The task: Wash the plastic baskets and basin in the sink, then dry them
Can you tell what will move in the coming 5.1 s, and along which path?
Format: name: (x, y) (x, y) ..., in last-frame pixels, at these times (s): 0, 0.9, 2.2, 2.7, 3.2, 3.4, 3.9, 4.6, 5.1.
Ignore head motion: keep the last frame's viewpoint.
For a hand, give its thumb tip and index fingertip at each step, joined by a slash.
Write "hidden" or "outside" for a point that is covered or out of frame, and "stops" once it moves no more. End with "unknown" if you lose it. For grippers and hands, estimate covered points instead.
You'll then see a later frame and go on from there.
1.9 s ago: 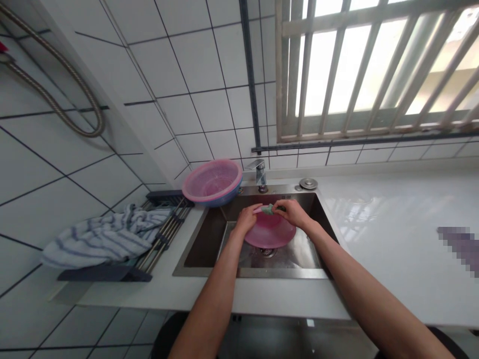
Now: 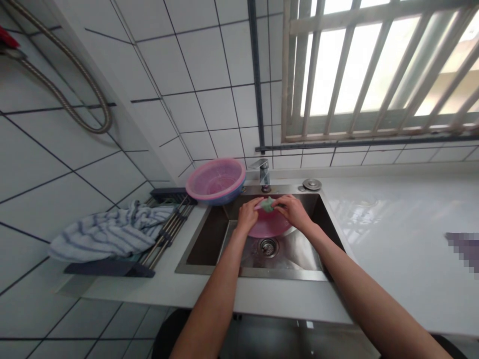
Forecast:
small pink plastic basket: (269, 219) (274, 230) (272, 222) (273, 229) (272, 225) (271, 229) (271, 224) (272, 224) (270, 220)
green scouring pad: (268, 204) (278, 207) (271, 205) (275, 208) (268, 208) (267, 212) (276, 205) (271, 206) (277, 200)
right hand: (275, 209)/(271, 208) (284, 209)/(279, 205) (277, 209)/(273, 205) (282, 210)/(277, 207) (273, 212)/(270, 209) (271, 215)/(268, 212) (282, 207)/(278, 204) (277, 211)/(274, 207) (281, 205)/(279, 201)

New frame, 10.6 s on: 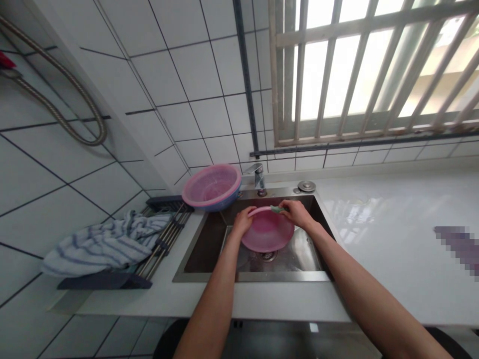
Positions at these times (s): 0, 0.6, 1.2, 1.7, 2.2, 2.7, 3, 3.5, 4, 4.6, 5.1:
green scouring pad: (276, 209) (265, 213) (274, 205) (268, 213) (269, 211) (268, 213) (268, 211) (274, 205) (269, 212) stops
left hand: (254, 216)/(258, 207) (259, 216)/(267, 211) (253, 212)/(259, 205) (255, 218)/(265, 210) (253, 216)/(263, 208) (257, 221)/(266, 209) (254, 217)/(264, 208) (250, 214)/(258, 204) (260, 218)/(269, 211) (256, 216)/(265, 207) (258, 220)/(262, 206)
right hand: (281, 211)/(279, 209) (271, 215)/(270, 212) (279, 209)/(277, 206) (274, 215)/(272, 212) (275, 214)/(273, 210) (274, 216)/(270, 213) (273, 214)/(270, 211) (278, 209)/(276, 205) (274, 214)/(270, 212) (276, 212)/(272, 208) (277, 216)/(274, 213)

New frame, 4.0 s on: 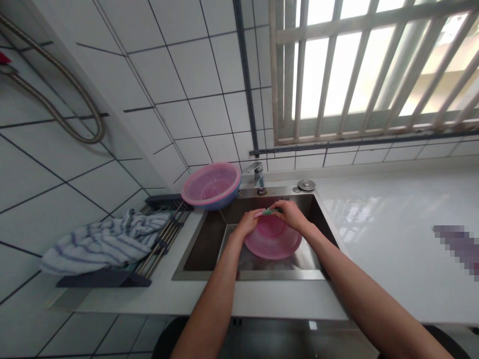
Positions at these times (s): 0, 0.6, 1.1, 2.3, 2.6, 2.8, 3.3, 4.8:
small pink plastic basket: (272, 235) (270, 232) (267, 230) (265, 230) (266, 228) (272, 232) stops
left hand: (259, 217)/(268, 210) (256, 215)/(264, 207) (257, 219)/(261, 205) (254, 219)/(258, 205) (253, 217)/(263, 205) stops

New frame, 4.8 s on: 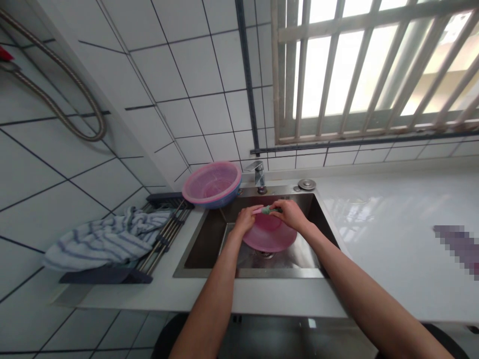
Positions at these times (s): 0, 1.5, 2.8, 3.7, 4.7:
small pink plastic basket: (269, 229) (265, 239) (264, 229) stops
green scouring pad: (266, 210) (269, 227) (265, 205) (261, 209) (263, 209)
left hand: (254, 215)/(264, 206) (258, 203)/(262, 211) (258, 201)/(259, 209) (255, 203)/(257, 211) (253, 200)/(256, 214)
right hand: (271, 213)/(269, 210) (262, 216)/(263, 220) (265, 212)/(261, 206) stops

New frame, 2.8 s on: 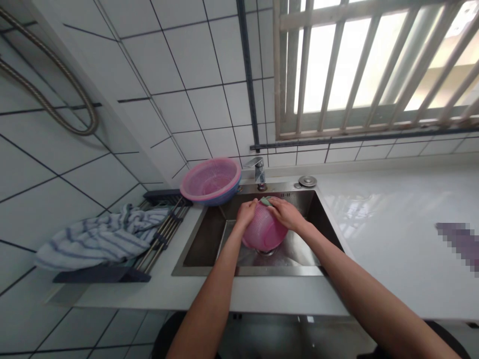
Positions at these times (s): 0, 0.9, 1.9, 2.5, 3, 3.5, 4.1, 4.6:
green scouring pad: (266, 202) (262, 206) (263, 206) (260, 205) (269, 204) (261, 210) (256, 220) (260, 215)
left hand: (258, 199)/(259, 206) (255, 200)/(257, 208) (253, 197)/(257, 211) (253, 200)/(255, 208) (256, 206)/(258, 209) (248, 197)/(256, 208) stops
right hand: (266, 209)/(261, 203) (263, 211)/(259, 206) (265, 209)/(260, 204) (262, 214)/(258, 208) (273, 206)/(269, 204) (253, 224)/(247, 217) (257, 220)/(250, 214) (262, 211)/(255, 208)

